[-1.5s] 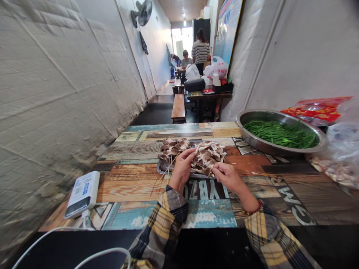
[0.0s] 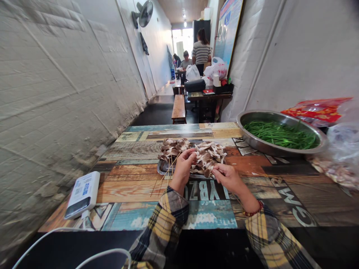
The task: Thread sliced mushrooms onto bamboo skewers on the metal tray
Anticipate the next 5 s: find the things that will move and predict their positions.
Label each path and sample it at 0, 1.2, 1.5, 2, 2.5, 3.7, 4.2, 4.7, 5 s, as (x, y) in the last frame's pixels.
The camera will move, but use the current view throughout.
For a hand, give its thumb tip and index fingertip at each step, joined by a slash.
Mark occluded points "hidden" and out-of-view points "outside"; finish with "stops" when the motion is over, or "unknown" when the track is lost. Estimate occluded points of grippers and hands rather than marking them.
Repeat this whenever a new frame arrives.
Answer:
left hand: (197, 153)/(196, 150) (197, 156)/(191, 144) (197, 156)/(190, 148) (194, 152)/(189, 152) (196, 153)/(195, 152) (196, 154)/(196, 154) (197, 156)/(197, 158) (197, 153)/(198, 154) (200, 155)/(199, 157)

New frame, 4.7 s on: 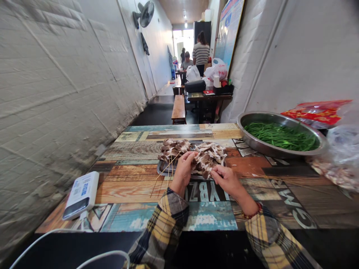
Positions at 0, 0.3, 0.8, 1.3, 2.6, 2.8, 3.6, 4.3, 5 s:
bamboo skewer with mushroom slices: (209, 168) (209, 168) (210, 167) (225, 163) (210, 170) (209, 171) (209, 170) (210, 169) (209, 172)
left hand: (197, 154)/(198, 155) (200, 155)/(199, 158) (204, 157)/(202, 160) (197, 153)/(198, 153) (194, 153)/(189, 153) (194, 152)/(190, 150) (199, 156)/(198, 153) (197, 155)/(194, 154) (193, 152)/(192, 150)
right hand: (212, 171)/(213, 179) (212, 171)/(213, 179) (213, 170)/(213, 177) (224, 161)/(224, 168) (214, 172)/(215, 179) stops

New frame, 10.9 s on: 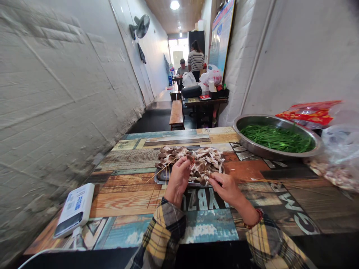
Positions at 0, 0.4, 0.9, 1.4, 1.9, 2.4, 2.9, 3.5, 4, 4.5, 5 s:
left hand: (191, 161)/(189, 160) (189, 163)/(189, 159) (197, 163)/(198, 165) (198, 163)/(198, 171) (196, 166)/(195, 164) (194, 160)/(196, 167) (197, 165)/(196, 166) (196, 167)/(193, 168) (193, 162)/(191, 161) stops

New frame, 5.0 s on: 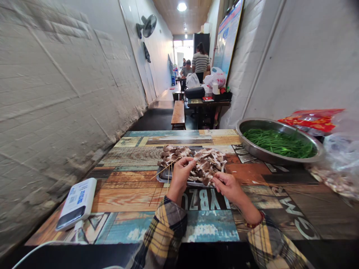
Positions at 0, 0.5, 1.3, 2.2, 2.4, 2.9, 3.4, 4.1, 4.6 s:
bamboo skewer with mushroom slices: (210, 175) (210, 174) (210, 172) (211, 171) (212, 172) (216, 170) (224, 165) (225, 163) (225, 161)
left hand: (198, 162)/(196, 162) (200, 164)/(198, 166) (200, 162)/(201, 167) (197, 160)/(199, 162) (194, 161)/(196, 161) (194, 168)/(196, 157) (198, 164)/(202, 164) (199, 167)/(201, 167) (203, 158)/(206, 155)
right hand: (211, 178)/(215, 187) (212, 178)/(216, 188) (212, 177)/(215, 186) (213, 176)/(216, 184) (214, 175)/(217, 182) (219, 171)/(220, 179) (227, 165)/(226, 170) stops

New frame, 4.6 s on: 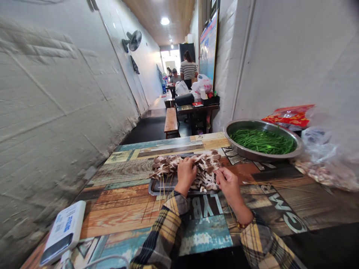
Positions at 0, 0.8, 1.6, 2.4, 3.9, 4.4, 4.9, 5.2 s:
bamboo skewer with mushroom slices: (214, 167) (206, 178) (202, 183) stops
brown and white mushroom slice: (195, 162) (185, 171) (184, 168) (187, 168) (190, 171) stops
left hand: (194, 166)/(197, 163) (188, 169)/(187, 167) (183, 167)/(181, 167) (187, 168)/(186, 167) (190, 169)/(191, 171) (189, 168)/(189, 171) (191, 170)/(191, 173) (190, 170)/(191, 174)
right hand: (216, 171)/(215, 177) (207, 180)/(209, 188) (203, 184)/(207, 192) stops

